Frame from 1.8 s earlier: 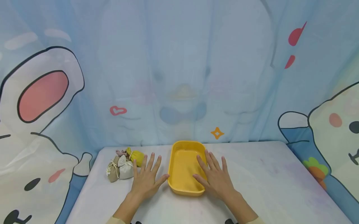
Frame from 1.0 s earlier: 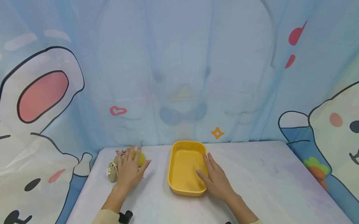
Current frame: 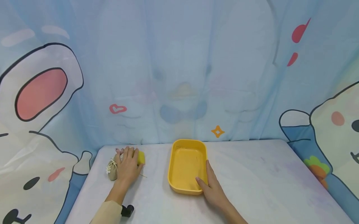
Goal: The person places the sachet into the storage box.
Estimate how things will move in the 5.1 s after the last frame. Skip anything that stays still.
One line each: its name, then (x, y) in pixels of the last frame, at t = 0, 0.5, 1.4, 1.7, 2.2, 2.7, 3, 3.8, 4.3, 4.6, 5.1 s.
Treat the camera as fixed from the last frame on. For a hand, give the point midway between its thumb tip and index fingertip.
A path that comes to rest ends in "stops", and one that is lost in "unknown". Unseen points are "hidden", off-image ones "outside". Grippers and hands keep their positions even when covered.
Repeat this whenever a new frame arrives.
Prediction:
yellow sachet: (140, 157) (141, 158) (145, 162) (146, 161) (153, 156) (164, 152) (170, 150) (181, 150) (190, 151) (194, 150) (197, 152)
left hand: (152, 154) (149, 156) (156, 162) (158, 159) (165, 154) (177, 150) (182, 148) (191, 146) (198, 146) (201, 145) (206, 148)

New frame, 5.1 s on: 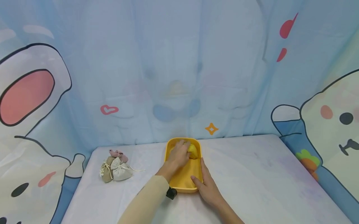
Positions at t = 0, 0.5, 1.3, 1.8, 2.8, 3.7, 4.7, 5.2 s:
white sachet: (121, 170) (121, 170) (121, 170) (121, 170) hidden (125, 169) (127, 169) (135, 166)
left hand: (200, 146) (199, 146) (181, 147) (170, 150) (149, 157) (140, 163) (138, 164) (144, 160)

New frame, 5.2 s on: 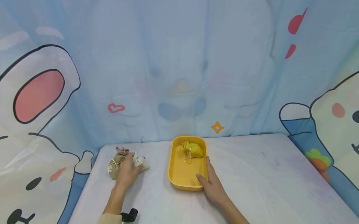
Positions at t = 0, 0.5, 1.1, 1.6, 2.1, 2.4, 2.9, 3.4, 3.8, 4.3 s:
white sachet: (141, 163) (146, 159) (149, 155) (152, 151) (160, 145) (165, 143) (176, 146) (182, 149) (183, 155) (182, 156)
left hand: (150, 158) (155, 152) (161, 151) (164, 147) (172, 142) (176, 141) (186, 143) (192, 147) (194, 153) (191, 154)

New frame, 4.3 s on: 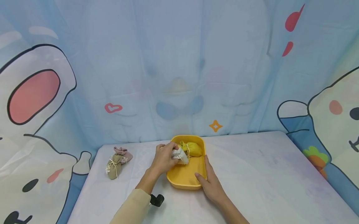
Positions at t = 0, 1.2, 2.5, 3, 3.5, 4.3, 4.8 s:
left hand: (189, 153) (189, 148) (177, 141) (168, 145) (156, 150) (138, 149) (130, 157)

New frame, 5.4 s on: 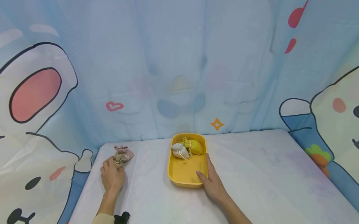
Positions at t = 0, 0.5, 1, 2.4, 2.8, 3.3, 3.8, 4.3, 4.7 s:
tan burlap sachet: (117, 162) (120, 159) (129, 159) (166, 148) (173, 150) (179, 155) (181, 162) (180, 161) (179, 157)
left hand: (129, 160) (132, 158) (143, 155) (180, 145) (185, 146) (192, 154) (193, 160) (191, 159) (189, 154)

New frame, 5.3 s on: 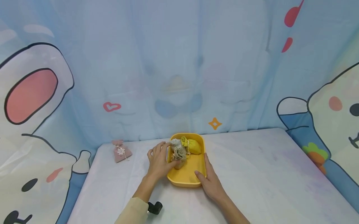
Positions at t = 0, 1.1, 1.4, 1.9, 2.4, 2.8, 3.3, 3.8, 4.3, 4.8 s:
pink sachet: (121, 152) (121, 152) (121, 152) (121, 152) (121, 152) (121, 152) (121, 152) (123, 150) (125, 153) (131, 152)
left hand: (186, 151) (182, 151) (186, 149) (185, 148) (170, 147) (155, 146) (141, 146) (134, 146) (136, 149) (141, 147)

